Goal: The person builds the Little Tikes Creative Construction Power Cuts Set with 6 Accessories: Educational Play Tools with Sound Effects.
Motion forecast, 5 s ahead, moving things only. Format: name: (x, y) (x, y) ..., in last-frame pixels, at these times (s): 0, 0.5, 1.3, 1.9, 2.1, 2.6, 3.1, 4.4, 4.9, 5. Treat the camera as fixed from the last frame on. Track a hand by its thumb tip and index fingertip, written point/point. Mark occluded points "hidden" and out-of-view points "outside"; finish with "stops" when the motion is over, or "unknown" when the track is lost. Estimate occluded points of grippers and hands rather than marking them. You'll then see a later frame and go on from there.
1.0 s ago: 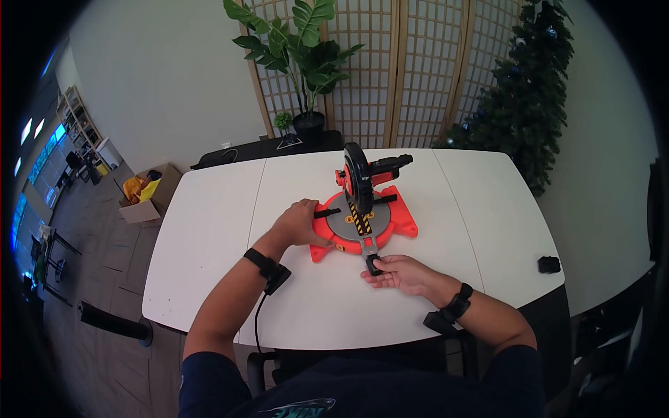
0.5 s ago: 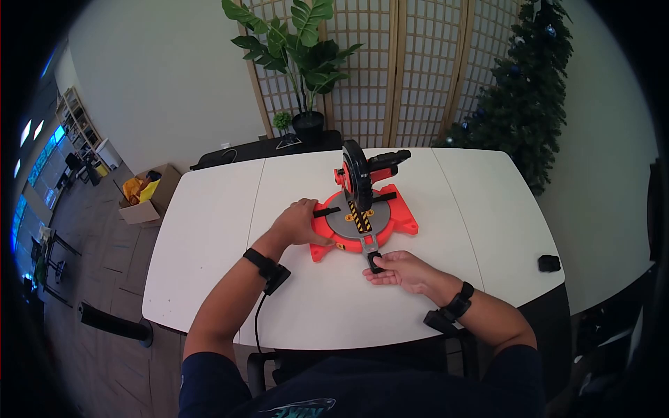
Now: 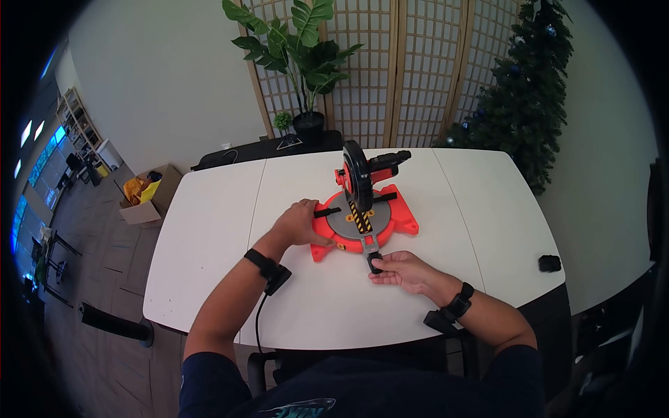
right hand: (375, 256)/(371, 262) (375, 255)/(369, 263) (375, 255)/(372, 266) (401, 230)/(399, 194) (402, 231)/(390, 191) (404, 236)/(389, 197) (408, 247)/(395, 204) (406, 249)/(395, 203) (408, 249)/(399, 202) (417, 243)/(413, 202)

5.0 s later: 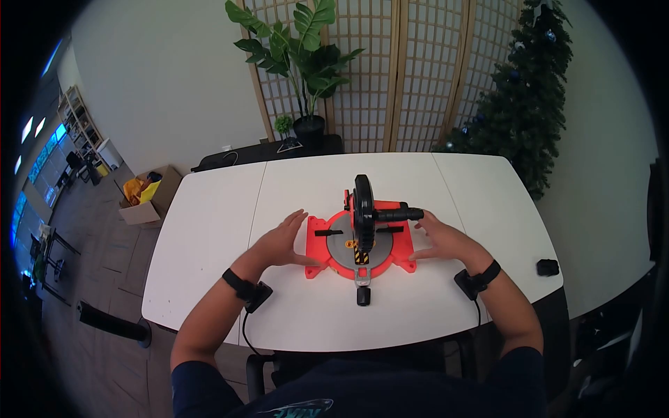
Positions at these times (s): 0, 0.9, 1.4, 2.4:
black toy battery pack: (547, 268) (547, 268) (544, 268) (506, 186)
left hand: (314, 264)/(305, 213) (194, 265)/(185, 248) (187, 276)/(180, 260) (188, 236)/(188, 213)
right hand: (411, 259)/(408, 217) (554, 261)/(548, 242) (546, 281)/(546, 258) (502, 217)/(508, 174)

